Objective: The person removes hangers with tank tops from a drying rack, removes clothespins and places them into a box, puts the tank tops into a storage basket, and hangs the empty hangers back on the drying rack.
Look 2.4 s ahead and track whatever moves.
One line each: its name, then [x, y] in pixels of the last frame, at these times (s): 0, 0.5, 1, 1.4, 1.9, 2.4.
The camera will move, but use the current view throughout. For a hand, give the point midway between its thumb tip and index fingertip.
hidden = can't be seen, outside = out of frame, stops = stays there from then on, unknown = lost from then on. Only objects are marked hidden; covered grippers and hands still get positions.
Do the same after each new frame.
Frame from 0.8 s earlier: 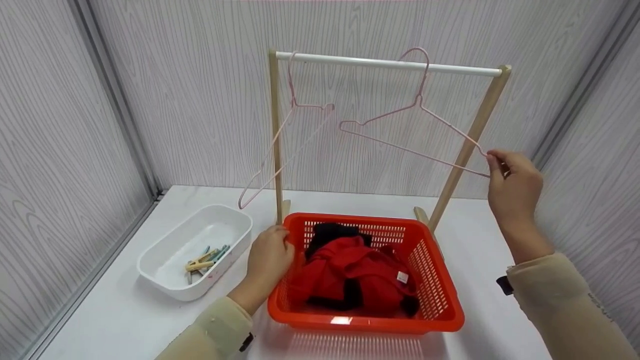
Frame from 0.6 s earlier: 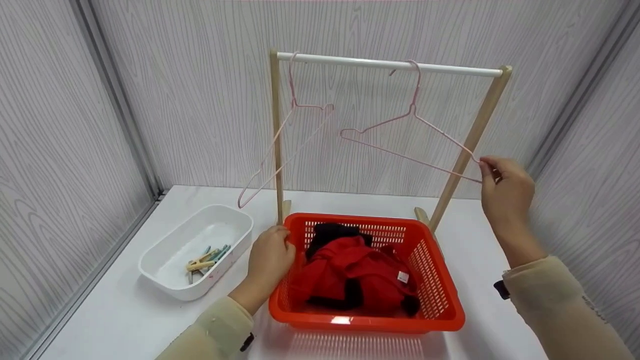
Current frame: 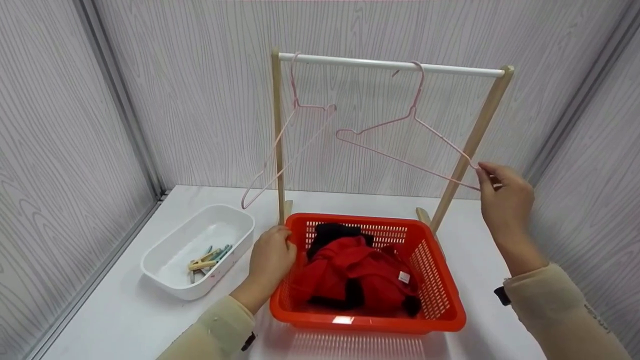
right hand: [474, 161] [472, 165] [469, 169] [470, 172] [465, 174] unknown

